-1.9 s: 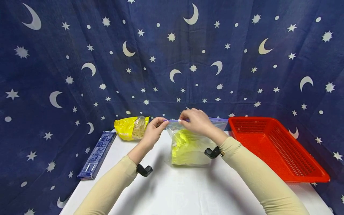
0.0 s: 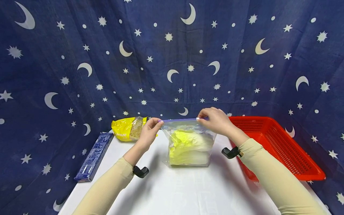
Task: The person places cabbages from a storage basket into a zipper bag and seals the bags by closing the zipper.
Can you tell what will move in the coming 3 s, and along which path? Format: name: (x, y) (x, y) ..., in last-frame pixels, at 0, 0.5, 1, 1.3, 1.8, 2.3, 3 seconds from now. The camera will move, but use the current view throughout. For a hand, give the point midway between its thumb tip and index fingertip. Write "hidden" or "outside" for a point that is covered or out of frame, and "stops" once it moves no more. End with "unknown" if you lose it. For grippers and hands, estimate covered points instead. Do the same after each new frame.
clear zipper bag with cabbages: (190, 143) (189, 143) (189, 143) (188, 143) (187, 142) (183, 135) (178, 139)
left hand: (163, 123) (162, 123) (162, 123) (161, 123) (160, 121) (156, 113) (151, 141)
right hand: (200, 121) (207, 121) (214, 121) (217, 121) (217, 120) (210, 113) (207, 143)

